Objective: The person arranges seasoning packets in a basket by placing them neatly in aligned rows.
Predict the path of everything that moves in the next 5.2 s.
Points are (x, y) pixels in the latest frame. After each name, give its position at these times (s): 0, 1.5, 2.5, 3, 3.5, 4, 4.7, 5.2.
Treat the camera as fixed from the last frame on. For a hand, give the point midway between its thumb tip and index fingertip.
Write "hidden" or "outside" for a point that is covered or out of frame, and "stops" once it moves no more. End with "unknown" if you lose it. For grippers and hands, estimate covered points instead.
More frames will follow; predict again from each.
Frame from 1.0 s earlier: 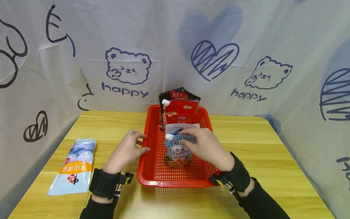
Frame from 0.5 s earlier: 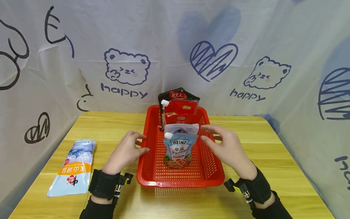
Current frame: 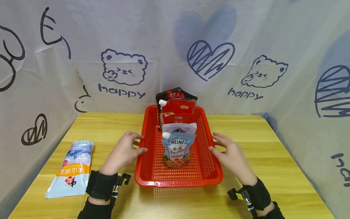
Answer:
light blue salt packet with orange band: (73, 170) (77, 169) (84, 166) (98, 158) (113, 147) (134, 150) (148, 157) (150, 161)
left hand: (145, 143) (81, 147) (84, 146) (98, 136) (112, 124) (135, 127) (150, 134) (157, 139)
right hand: (208, 139) (208, 142) (208, 142) (208, 142) (208, 142) (209, 137) (182, 130) (165, 134)

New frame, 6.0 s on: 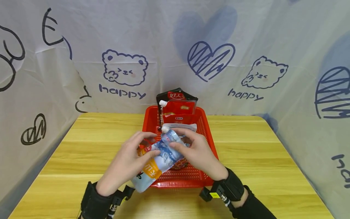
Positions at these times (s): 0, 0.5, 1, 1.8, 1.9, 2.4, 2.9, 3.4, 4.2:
light blue salt packet with orange band: (156, 163) (164, 158) (165, 157) (167, 161) (168, 161) (169, 160) (171, 153) (174, 147) (172, 151)
left hand: (158, 143) (156, 147) (155, 149) (159, 152) (160, 153) (162, 152) (156, 137) (158, 139) (158, 141)
right hand: (170, 136) (182, 135) (184, 136) (173, 150) (172, 152) (174, 152) (178, 149) (184, 145) (177, 137)

